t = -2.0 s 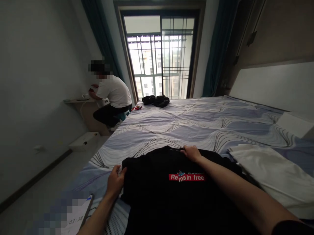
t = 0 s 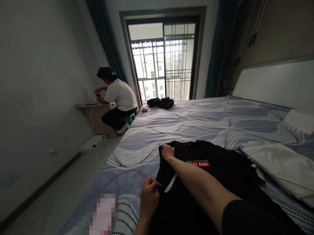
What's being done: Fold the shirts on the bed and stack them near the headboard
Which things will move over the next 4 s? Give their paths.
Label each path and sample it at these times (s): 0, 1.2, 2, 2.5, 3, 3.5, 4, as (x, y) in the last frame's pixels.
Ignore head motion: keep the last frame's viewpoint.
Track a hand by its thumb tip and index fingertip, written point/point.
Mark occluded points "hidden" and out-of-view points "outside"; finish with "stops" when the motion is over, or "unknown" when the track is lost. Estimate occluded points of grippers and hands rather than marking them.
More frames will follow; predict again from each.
black T-shirt with red logo: (204, 196) (207, 200) (197, 202) (192, 188) (191, 182) (190, 178) (189, 183)
left hand: (154, 187)/(161, 186) (166, 184)/(167, 174) (161, 172)/(163, 172) (164, 142)/(161, 144) (160, 139)/(157, 139) (168, 140)/(167, 139) (177, 148)/(175, 141)
right hand: (164, 148)/(163, 147) (219, 161)/(216, 154) (215, 144)/(220, 145) (208, 146)/(208, 141) (208, 137)/(209, 137) (204, 133)/(202, 131) (187, 146)/(187, 140)

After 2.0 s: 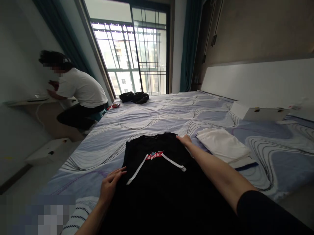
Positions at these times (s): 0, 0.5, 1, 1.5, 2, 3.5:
black T-shirt with red logo: (159, 189) (158, 176) (157, 169) (155, 166) (155, 172) (160, 194)
left hand: (121, 171)/(126, 170) (131, 140)/(129, 143) (126, 137)/(124, 138) (134, 137)/(134, 137) (144, 144)/(144, 138) (115, 184)/(117, 178)
right hand: (177, 136)/(182, 136) (174, 138)/(174, 133) (173, 130)/(175, 130) (169, 127)/(168, 125) (154, 141)/(156, 135) (193, 160)/(189, 158)

